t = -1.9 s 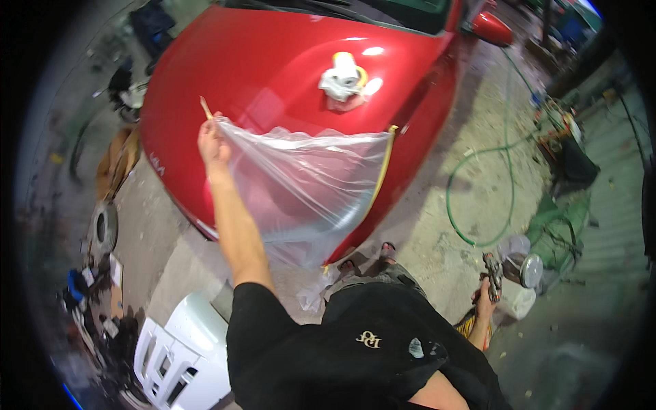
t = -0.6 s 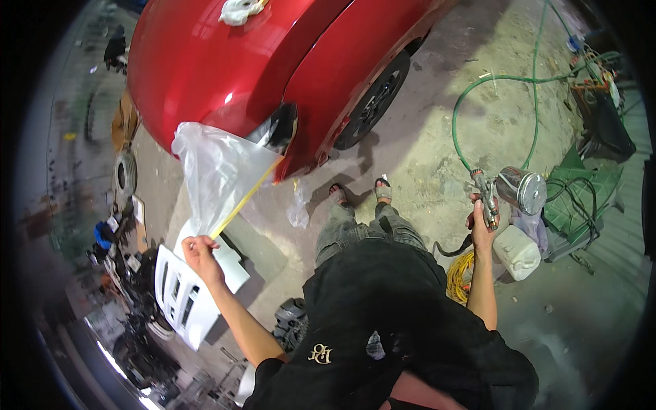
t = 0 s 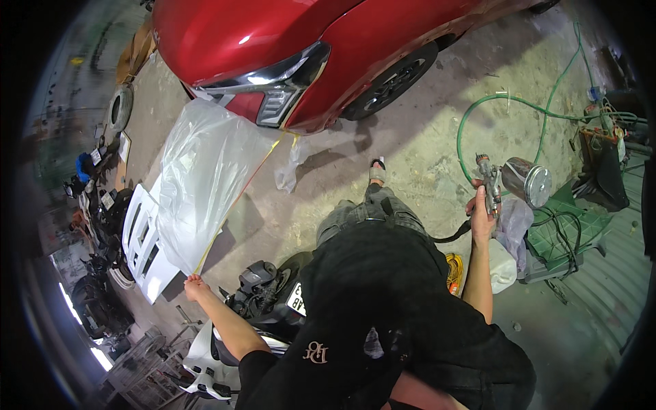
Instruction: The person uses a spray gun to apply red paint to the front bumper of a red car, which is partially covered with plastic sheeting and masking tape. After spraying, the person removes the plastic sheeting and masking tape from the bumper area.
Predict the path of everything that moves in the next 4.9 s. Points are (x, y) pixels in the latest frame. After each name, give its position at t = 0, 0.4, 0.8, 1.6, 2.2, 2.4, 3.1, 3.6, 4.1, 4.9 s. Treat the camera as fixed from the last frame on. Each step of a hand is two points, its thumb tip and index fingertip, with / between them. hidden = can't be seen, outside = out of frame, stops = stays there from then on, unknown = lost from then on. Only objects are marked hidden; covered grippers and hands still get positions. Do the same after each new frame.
metal paint spray gun with cup: (508, 182) (515, 188) (525, 181) (539, 194) (531, 189) (518, 170) (468, 132) (462, 139) (461, 141) (453, 143)
large clear plastic sheet with masking tape: (209, 172) (232, 173) (248, 144) (248, 144) (248, 144) (248, 144) (243, 129) (246, 129) (285, 139) (289, 147)
left hand: (185, 280)/(188, 279) (224, 260)/(217, 264) (194, 275)/(184, 277) (329, 70)/(328, 67) (326, 71)/(325, 69) (326, 75)/(327, 71) (205, 107)/(203, 115) (209, 151)/(209, 145) (281, 160)/(275, 157) (304, 133)/(292, 131)
right hand: (481, 187)/(480, 182) (488, 197)/(487, 187) (497, 191)/(494, 183) (514, 201)/(511, 197) (507, 197)/(505, 193) (495, 180)/(494, 178) (455, 137)/(455, 133) (447, 142)/(448, 138) (445, 144)/(445, 140) (439, 147)/(439, 142)

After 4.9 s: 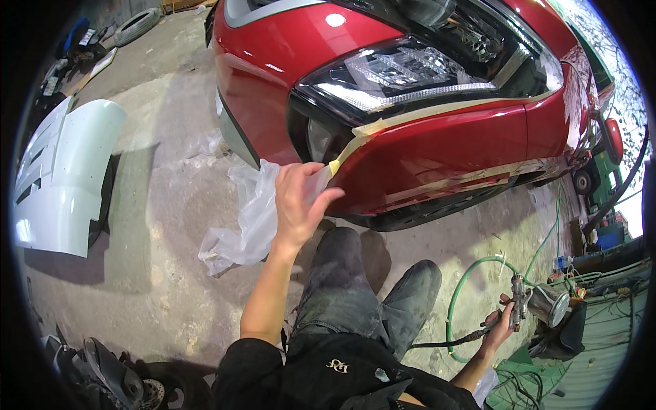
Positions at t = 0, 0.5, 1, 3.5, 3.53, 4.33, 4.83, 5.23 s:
metal paint spray gun with cup: (534, 300) (531, 308) (527, 304) (521, 309) (526, 309) (533, 304) stops
large clear plastic sheet with masking tape: (264, 203) (323, 194) (341, 193) outside (128, 20) (314, 241) (265, 272) (276, 273)
small crumpled plastic scrap with tape: (222, 251) (222, 251) (222, 251) (222, 251) (222, 251) (222, 251) (245, 237) (251, 237)
left hand: (335, 190)/(319, 168) (322, 180)/(318, 176) (318, 184)/(316, 181) unknown

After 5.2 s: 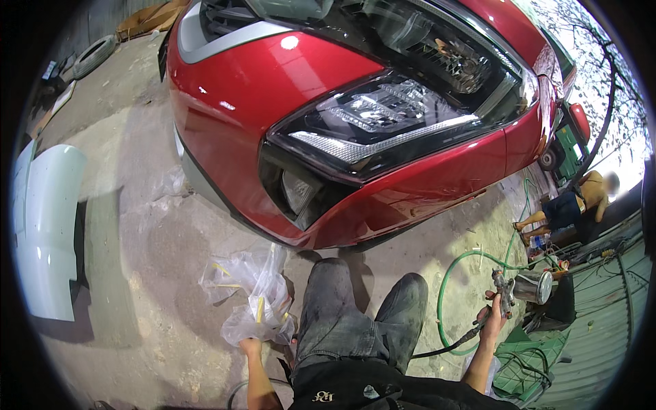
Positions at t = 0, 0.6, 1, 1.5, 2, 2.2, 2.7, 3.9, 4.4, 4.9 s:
metal paint spray gun with cup: (519, 289) (516, 286) (566, 278) (598, 274) (596, 276) (597, 273) (599, 289) (605, 297) (592, 313) (598, 267)
large clear plastic sheet with masking tape: (258, 305) (260, 312) (304, 405) outside outside outside (364, 400) (473, 354) (521, 295) (559, 232)
left hand: (255, 333)/(251, 330) (264, 339)/(251, 340) outside outside outside outside outside (453, 380)/(437, 365) (498, 329)/(469, 316) (539, 255)/(532, 251)
right hand: (499, 295)/(496, 290) (495, 292)/(486, 294) (546, 294)/(536, 296) (581, 292)/(571, 296) (579, 297)/(569, 302) (580, 298)/(569, 302) (583, 308)/(573, 314) (596, 306)/(590, 306) (586, 313)/(581, 314) (595, 263)/(590, 266)

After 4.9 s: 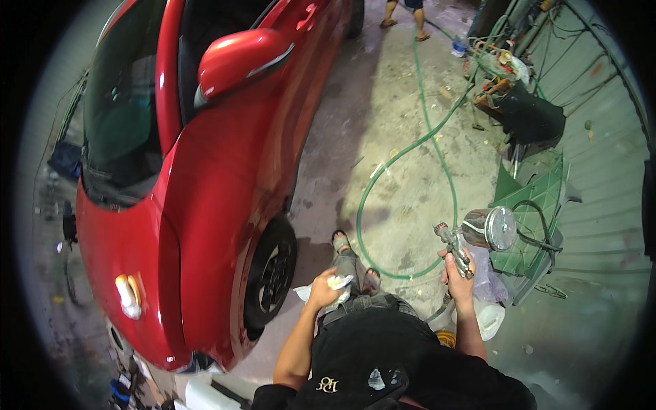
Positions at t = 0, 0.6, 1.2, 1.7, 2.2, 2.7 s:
metal paint spray gun with cup: (473, 239) (452, 107) (447, 48) (449, 22) outside outside
large clear plastic sheet with masking tape: (328, 288) (321, 175) (364, 81) (428, 22) hidden hidden
red car front door: (272, 87) (272, 87) (272, 87) (272, 87) (261, 54) (283, 46)
left hand: (343, 287)/(341, 276) (323, 183)/(325, 180) (368, 91)/(360, 88) (368, 36)/(366, 33) (294, 44)/(289, 54) (317, 41)/(313, 53)
right hand: (447, 255)/(445, 252) (430, 115)/(432, 116) (429, 49)/(431, 51) (437, 31)/(437, 35) (453, 6)/(454, 12) outside/(450, 3)

